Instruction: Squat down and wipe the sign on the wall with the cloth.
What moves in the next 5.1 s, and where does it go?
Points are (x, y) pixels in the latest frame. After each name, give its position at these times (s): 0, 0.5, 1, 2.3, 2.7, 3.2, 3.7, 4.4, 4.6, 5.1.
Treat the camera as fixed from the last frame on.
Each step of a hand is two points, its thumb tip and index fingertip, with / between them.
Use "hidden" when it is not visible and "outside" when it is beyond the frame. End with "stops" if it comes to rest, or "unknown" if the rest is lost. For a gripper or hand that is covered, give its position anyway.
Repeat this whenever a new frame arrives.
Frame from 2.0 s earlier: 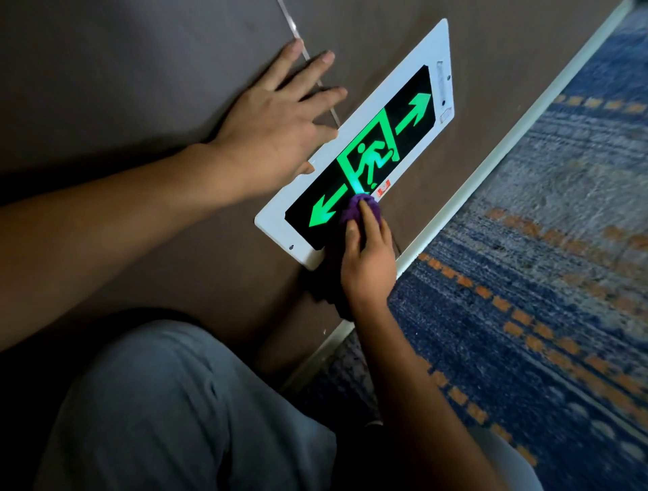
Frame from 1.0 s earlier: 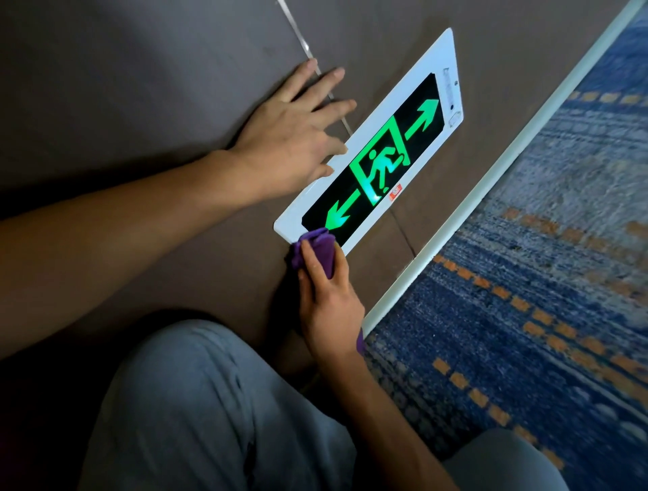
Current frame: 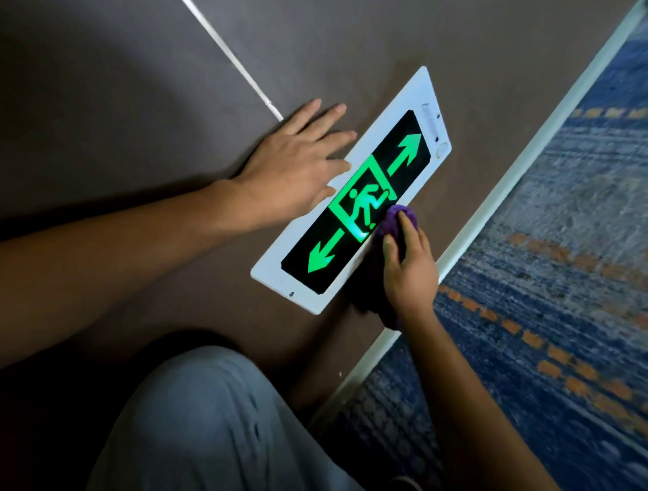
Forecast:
purple cloth: (391, 231) (381, 246) (396, 218) (439, 129) (440, 156) (420, 142) (423, 156) (424, 141) (400, 148) (347, 203)
left hand: (337, 183)/(349, 153) (332, 179)/(351, 150) (343, 174)/(357, 149) (351, 166)/(360, 151) (339, 176)/(358, 154) (346, 162)/(360, 150) (348, 158)/(361, 147) (330, 151)/(341, 126) (324, 153)/(339, 123) (327, 156)/(333, 127)
right hand: (390, 236)/(403, 212) (382, 253)/(384, 235) (389, 228)/(391, 212) (435, 136)/(443, 114) (449, 154)/(459, 141) (435, 137)/(442, 120) (447, 128)/(452, 121) (426, 139)/(436, 122) (391, 160)/(403, 134) (335, 226)/(345, 193)

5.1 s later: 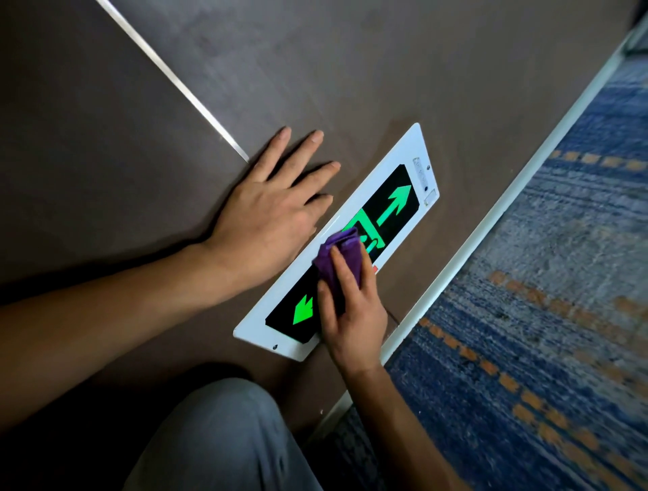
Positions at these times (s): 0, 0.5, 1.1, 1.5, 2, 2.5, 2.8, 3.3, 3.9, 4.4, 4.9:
purple cloth: (336, 259) (428, 168) (348, 246) (417, 199) (344, 249) (430, 158) (393, 190) (319, 276) (287, 332) (427, 175) (332, 278)
left hand: (317, 218)/(325, 186) (314, 216)/(327, 185) (292, 230)/(311, 193) (300, 234)/(313, 195) (301, 233)/(313, 192) (303, 226)/(316, 196) (298, 223)/(315, 195) (265, 243)/(288, 217) (267, 250)/(289, 218) (280, 259)/(287, 217) (285, 262)/(288, 220)
right hand: (322, 281)/(334, 249) (419, 199)/(438, 158) (338, 283)/(344, 242) (424, 202)/(440, 176) (331, 266)/(339, 241) (427, 168)/(432, 147) (383, 215)/(391, 185) (311, 298)/(309, 276) (279, 358)/(269, 337) (422, 194)/(434, 166) (324, 305)/(319, 281)

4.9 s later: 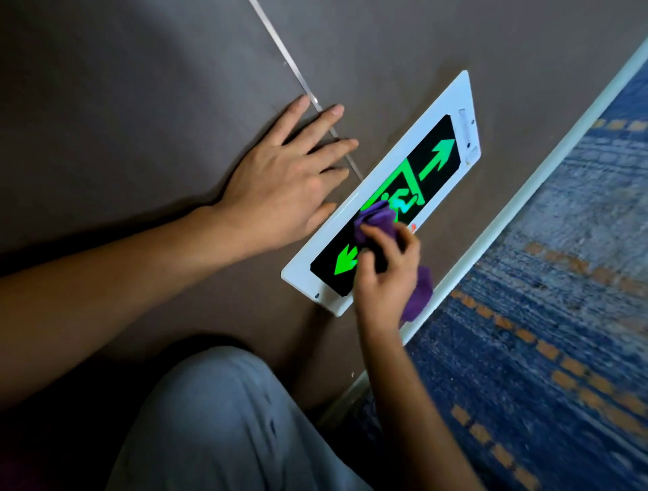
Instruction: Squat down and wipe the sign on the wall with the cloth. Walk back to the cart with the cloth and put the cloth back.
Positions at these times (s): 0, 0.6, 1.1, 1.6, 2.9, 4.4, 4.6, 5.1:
purple cloth: (376, 227) (368, 298) (440, 360) hidden hidden hidden hidden hidden
left hand: (336, 200)/(337, 162) (387, 211)/(383, 189) (488, 296)/(498, 290) unknown
right hand: (367, 255)/(363, 230) (368, 315)/(356, 291) (464, 367)/(417, 326) unknown

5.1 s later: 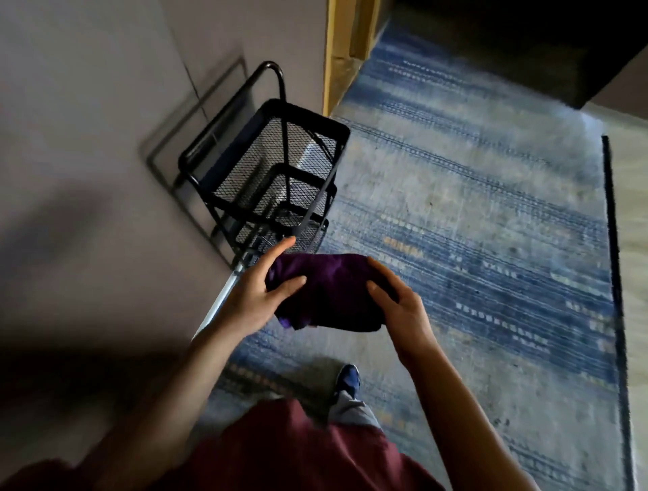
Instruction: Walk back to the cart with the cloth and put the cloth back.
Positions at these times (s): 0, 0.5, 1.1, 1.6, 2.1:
purple cloth: (328, 292) (316, 197) (289, 172) (291, 175) (292, 178)
left hand: (306, 277)/(297, 237) (294, 194)/(278, 171) (269, 174)/(256, 172) (277, 189)/(262, 185) (273, 192)/(258, 190)
right hand: (367, 285)/(366, 259) (342, 183)/(333, 165) (302, 156)/(288, 150) (295, 155)/(284, 155) (303, 157)/(292, 156)

